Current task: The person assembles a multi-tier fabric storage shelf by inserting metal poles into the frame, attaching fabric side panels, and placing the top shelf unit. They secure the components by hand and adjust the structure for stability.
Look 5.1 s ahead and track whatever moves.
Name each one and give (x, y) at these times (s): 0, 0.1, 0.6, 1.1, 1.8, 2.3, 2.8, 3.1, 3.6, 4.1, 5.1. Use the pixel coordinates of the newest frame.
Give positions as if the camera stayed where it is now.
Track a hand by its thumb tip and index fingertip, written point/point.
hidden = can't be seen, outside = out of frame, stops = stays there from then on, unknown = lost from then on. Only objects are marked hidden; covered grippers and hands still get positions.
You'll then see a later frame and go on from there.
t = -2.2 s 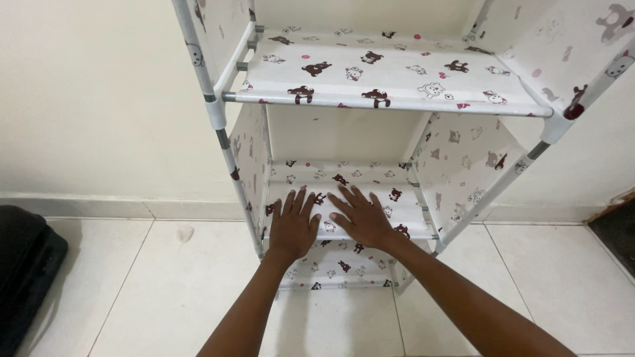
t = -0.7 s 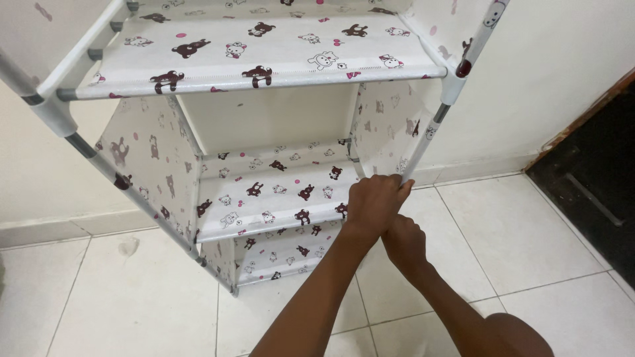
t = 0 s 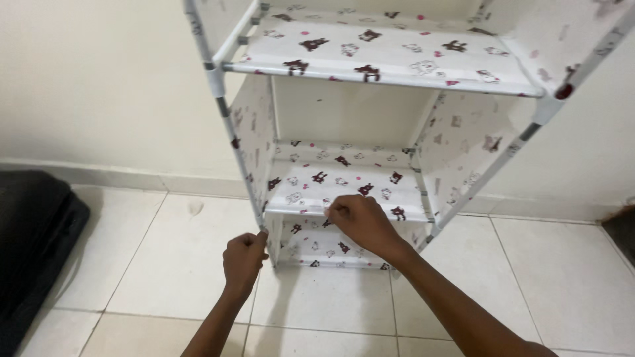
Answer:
white bear-print fabric shelf unit: (362, 119) (362, 119) (361, 129) (369, 110) (370, 132) (367, 107) (385, 59) (385, 59) (391, 35) (393, 49) (401, 47)
left hand: (266, 231)/(267, 248) (264, 226)/(246, 230) (263, 206)/(258, 209) (280, 231)/(266, 224) (284, 237)/(277, 234) (285, 237)/(278, 234) (326, 192)/(322, 202) (356, 65)/(350, 68) (356, 32)/(347, 17) (358, 35)/(349, 22) outside
right hand: (330, 214)/(332, 218) (290, 209)/(298, 209) (253, 186)/(272, 188) (313, 238)/(326, 244) (350, 263)/(348, 243) (344, 263)/(366, 271) (366, 192)/(374, 179) (422, 124)/(420, 129) (430, 31)/(447, 26) (451, 31)/(470, 34) outside

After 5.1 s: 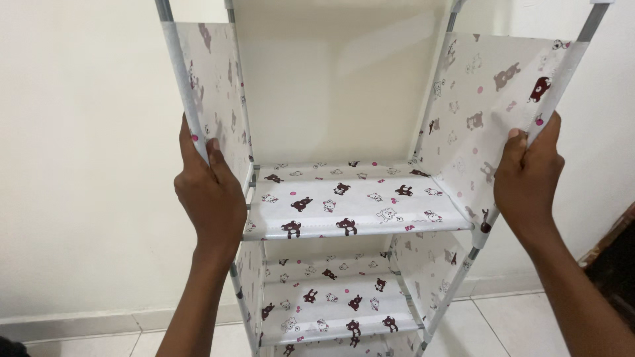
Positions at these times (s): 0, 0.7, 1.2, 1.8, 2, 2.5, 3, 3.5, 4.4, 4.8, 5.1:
white bear-print fabric shelf unit: (352, 193) (350, 184) (350, 184) (350, 184) (350, 184) (350, 184) (350, 184) (351, 163) outside outside outside
left hand: (211, 148)/(187, 114) (310, 216)/(305, 179) (328, 185)/(316, 140) (325, 199)/(317, 140) (326, 206)/(316, 142) (313, 194)/(309, 140) (230, 93)/(243, 110) (183, 103)/(151, 118) outside outside outside
right hand: (519, 136)/(530, 115) (441, 283)/(460, 294) (376, 191)/(369, 146) (377, 172)/(374, 131) (388, 145)/(402, 117) (354, 135)/(362, 111) (516, 104)/(490, 141) (504, 100)/(517, 123) outside outside outside

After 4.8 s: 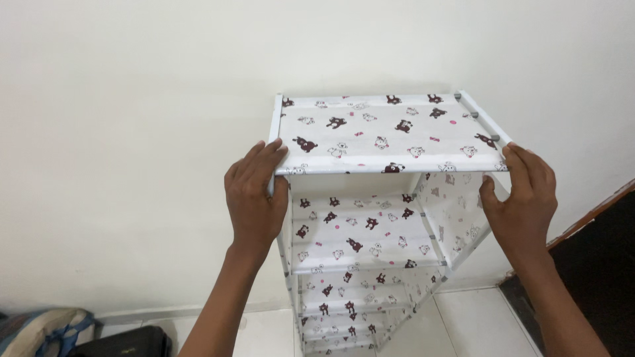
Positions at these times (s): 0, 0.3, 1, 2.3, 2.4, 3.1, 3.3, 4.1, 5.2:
white bear-print fabric shelf unit: (372, 218) (371, 218) (378, 213) (376, 218) (376, 218) (380, 222) (380, 225) (373, 225) (369, 234)
left hand: (277, 179)/(283, 152) (282, 173)/(282, 141) (315, 111)/(289, 107) (339, 134)/(323, 114) (340, 135)/(328, 115) (300, 151)/(283, 140) (281, 146)/(278, 135) (280, 216)/(280, 203) (322, 286)/(291, 257)
right hand: (490, 180)/(506, 153) (506, 162)/(501, 147) (445, 112)/(458, 95) (443, 135)/(451, 119) (440, 136)/(445, 123) (516, 149)/(511, 143) (525, 158)/(513, 153) (493, 215)/(488, 225) (498, 279)/(532, 247)

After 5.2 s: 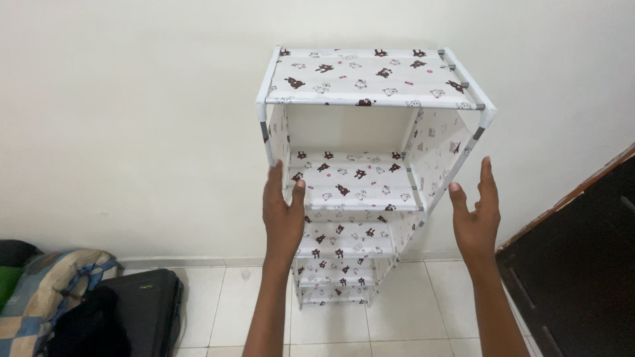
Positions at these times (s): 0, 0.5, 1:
left hand: (301, 182)/(278, 161) (304, 270)/(283, 234) outside/(319, 335)
right hand: (451, 185)/(486, 162) (464, 282)/(482, 243) outside/(523, 352)

